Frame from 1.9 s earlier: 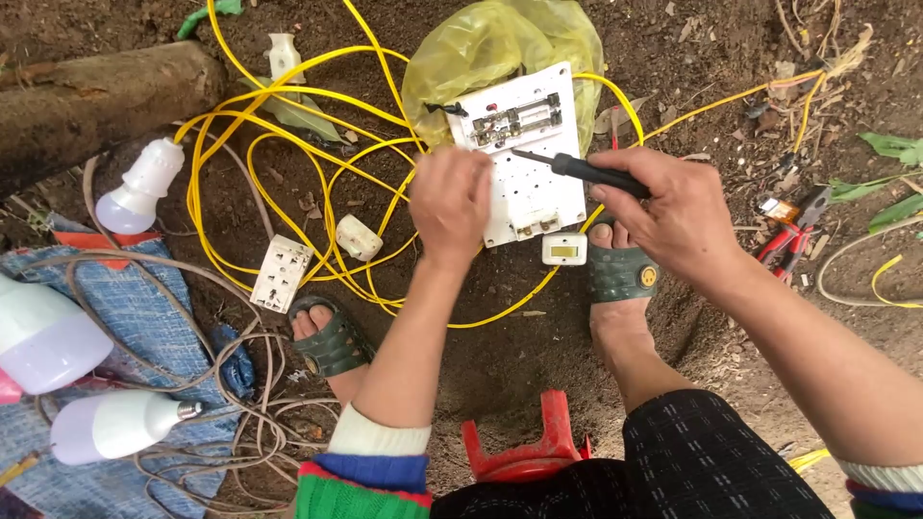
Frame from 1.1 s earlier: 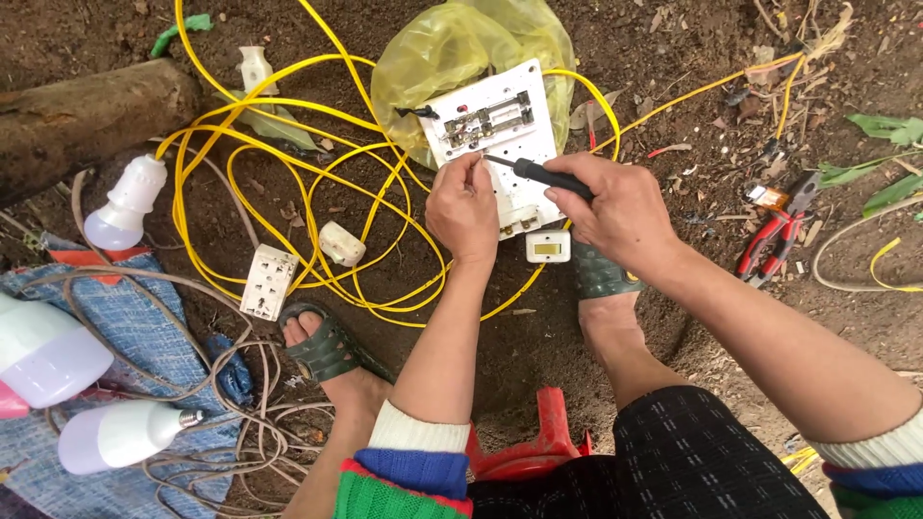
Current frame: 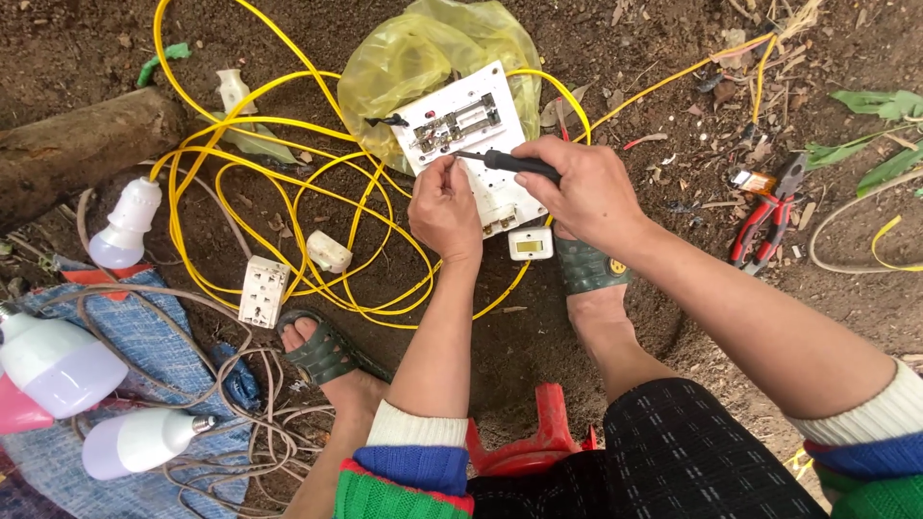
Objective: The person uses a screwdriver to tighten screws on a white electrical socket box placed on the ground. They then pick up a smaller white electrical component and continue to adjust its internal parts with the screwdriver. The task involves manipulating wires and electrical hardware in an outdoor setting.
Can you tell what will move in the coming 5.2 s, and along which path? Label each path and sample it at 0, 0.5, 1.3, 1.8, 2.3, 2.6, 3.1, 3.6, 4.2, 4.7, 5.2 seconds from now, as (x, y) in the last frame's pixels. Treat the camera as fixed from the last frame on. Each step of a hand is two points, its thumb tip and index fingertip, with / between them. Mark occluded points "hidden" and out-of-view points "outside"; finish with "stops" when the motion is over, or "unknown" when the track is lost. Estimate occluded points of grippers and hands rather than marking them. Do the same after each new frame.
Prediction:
black-handled screwdriver: (508, 161) (517, 167) (553, 218) (543, 224) (546, 219) (548, 222) (552, 217) (544, 230) (537, 221) (541, 211) (530, 174)
left hand: (457, 168)/(452, 161) (458, 167)/(456, 164) (468, 221)/(443, 196) (457, 224)/(438, 200) (458, 224)/(439, 198) (457, 221)/(438, 195) (460, 227)/(448, 196) (469, 235)/(466, 196) (474, 233)/(441, 181) (428, 206)/(414, 182) (430, 159)/(426, 153)
right hand: (522, 171)/(513, 150) (535, 179)/(525, 157) (577, 238)/(562, 213) (567, 244)/(552, 211) (572, 237)/(555, 210) (572, 239)/(557, 211) (576, 226)/(559, 204) (551, 237)/(534, 213) (540, 228)/(521, 203) (545, 219)/(525, 194) (536, 177)/(521, 153)

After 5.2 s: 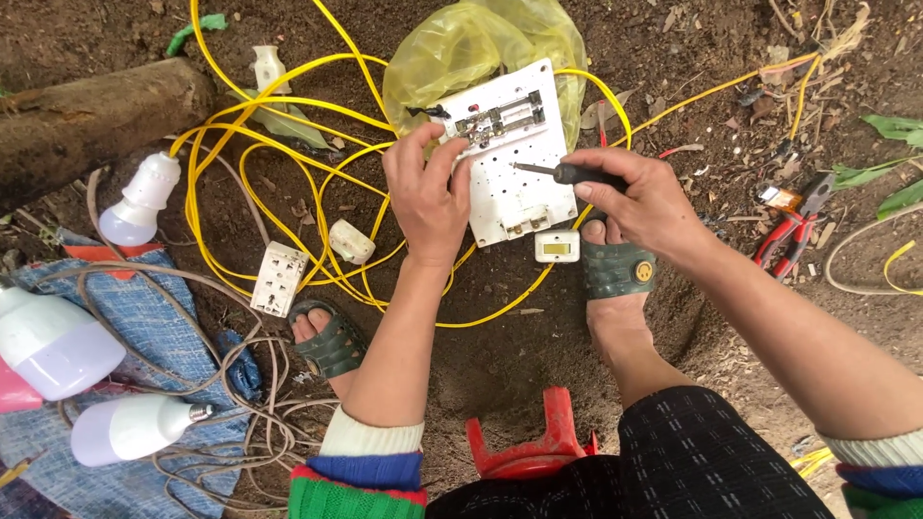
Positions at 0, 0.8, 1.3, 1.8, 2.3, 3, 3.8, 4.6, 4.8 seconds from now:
black-handled screwdriver: (573, 174) (565, 164) (572, 159) (582, 150) (569, 140) (540, 130) (522, 129) (503, 129) (499, 129)
left hand: (467, 152)/(465, 146) (469, 145)/(465, 145) (474, 148)/(483, 141) (486, 173)/(508, 130) (489, 175)/(503, 143) (499, 184)/(499, 145) (507, 201)/(503, 145) (499, 190)/(503, 137) (498, 186)/(503, 136)
right hand: (578, 178)/(565, 152) (571, 179)/(560, 154) (577, 173)/(567, 146) (587, 163)/(578, 135) (578, 156)/(566, 125) (551, 135)/(541, 116) (549, 122)/(555, 121) (542, 126)/(540, 121) (532, 125)/(535, 121)

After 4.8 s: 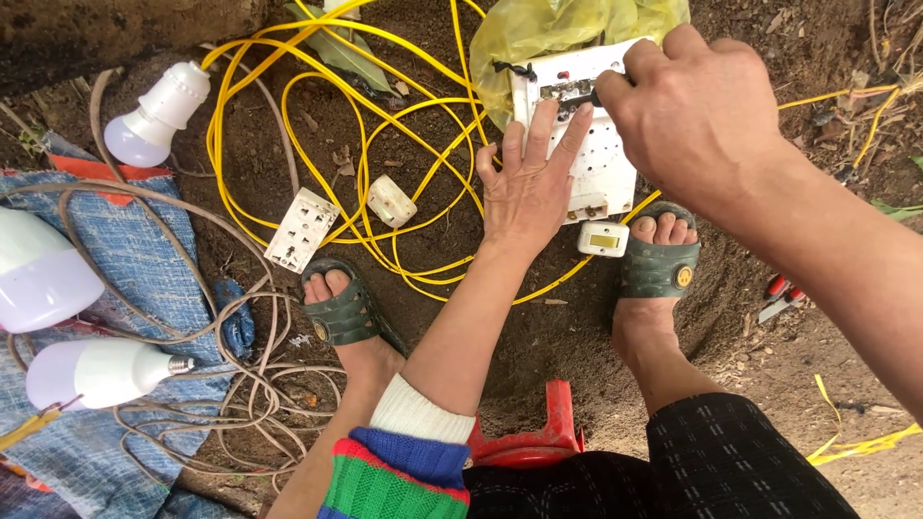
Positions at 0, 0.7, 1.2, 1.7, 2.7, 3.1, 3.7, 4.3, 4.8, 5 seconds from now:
black-handled screwdriver: (594, 98) (573, 106) (573, 107) (574, 109) (590, 109) (731, 254) (743, 328) (738, 188) (614, 92) (618, 98)
left hand: (557, 164)/(585, 109) (565, 169)/(570, 135) (562, 183)/(572, 132) (567, 181)/(558, 169) (497, 216)/(518, 162) (333, 429)/(347, 410) unknown
right hand: (635, 99)/(637, 96) (609, 115)/(616, 118) (602, 124)/(603, 113) (564, 136)/(622, 116) (590, 118)/(630, 116) (740, 264)/(727, 252) (764, 342)/(767, 318) (688, 224)/(750, 181) (615, 102)/(655, 93) (620, 110)/(653, 92)

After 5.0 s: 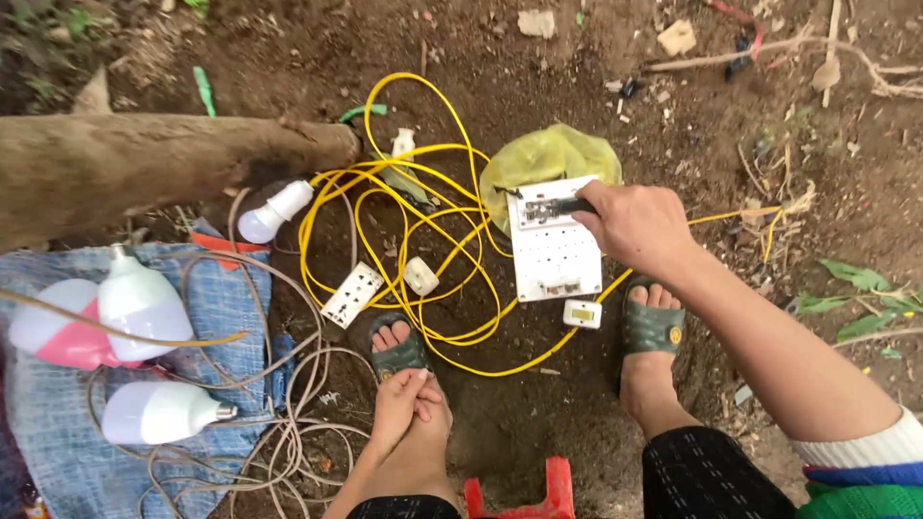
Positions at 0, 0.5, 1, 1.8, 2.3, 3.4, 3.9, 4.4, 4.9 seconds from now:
black-handled screwdriver: (571, 206) (562, 216) (548, 216) (550, 218) (546, 218) (547, 219) (550, 216) (568, 208) (611, 209)
right hand: (572, 212)/(594, 203) (565, 225)/(590, 214) (554, 228)/(583, 231) (560, 232)/(579, 223) (562, 240)/(569, 223) (566, 230)/(576, 235) (571, 229)/(579, 235) (576, 227)/(587, 220) (614, 218)/(631, 207)

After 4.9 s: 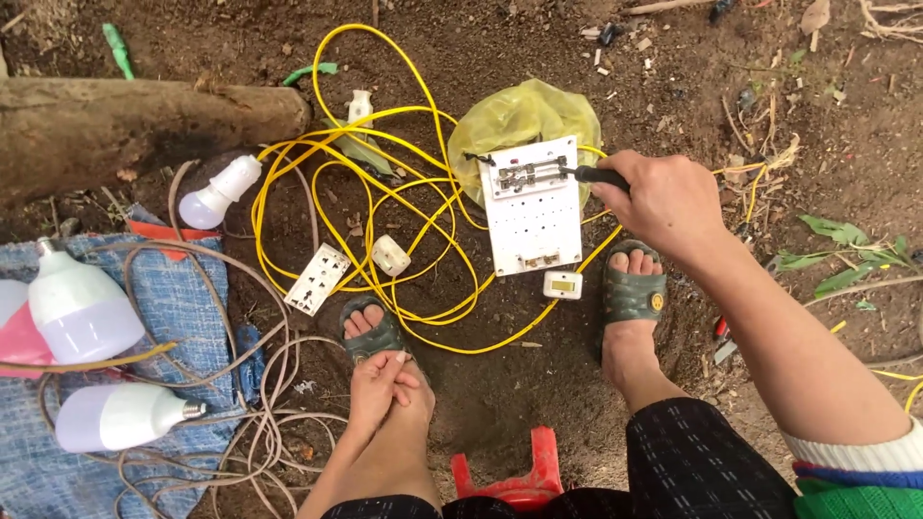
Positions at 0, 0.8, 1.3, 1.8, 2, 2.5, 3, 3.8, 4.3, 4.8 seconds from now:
black-handled screwdriver: (588, 174) (595, 179) (599, 182) (594, 185) (588, 183) (574, 182) (561, 183) (590, 174) stops
left hand: (403, 354)/(414, 361) (524, 213)/(544, 180) (522, 216)/(540, 183) (525, 215)/(541, 183) (515, 221)/(540, 183) (505, 226)/(534, 188) (501, 241)/(524, 206) (502, 240)/(523, 208) (526, 234)/(530, 216) (527, 234)/(523, 221)
right hand: (592, 184)/(609, 171) (608, 199)/(609, 177) (608, 201)/(609, 182) (601, 201)/(604, 182) (595, 201)/(599, 186) (579, 199)/(592, 193) (569, 200)/(586, 197) (602, 191)/(602, 172) (587, 194)/(592, 178) (595, 192)/(596, 174)

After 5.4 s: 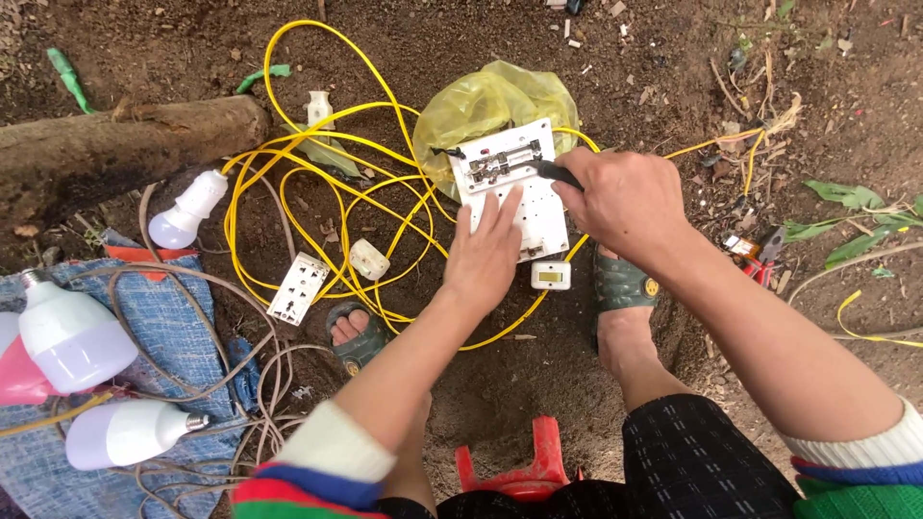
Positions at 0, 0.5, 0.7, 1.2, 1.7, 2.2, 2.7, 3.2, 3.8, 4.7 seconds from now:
black-handled screwdriver: (549, 170) (536, 175) (537, 174) (552, 179) (548, 195) (518, 194) (492, 184) (496, 183) (496, 184) hidden
left hand: (504, 258)/(506, 240) (405, 364)/(408, 352) stops
right hand: (559, 187)/(568, 167) (545, 192)/(554, 176) (548, 186)/(557, 175) (562, 195)/(566, 177) (559, 209)/(559, 192) (528, 212)/(528, 192) (513, 191)/(526, 196) (512, 179)/(533, 194) (510, 188)/(534, 194) (518, 198)/(526, 200)

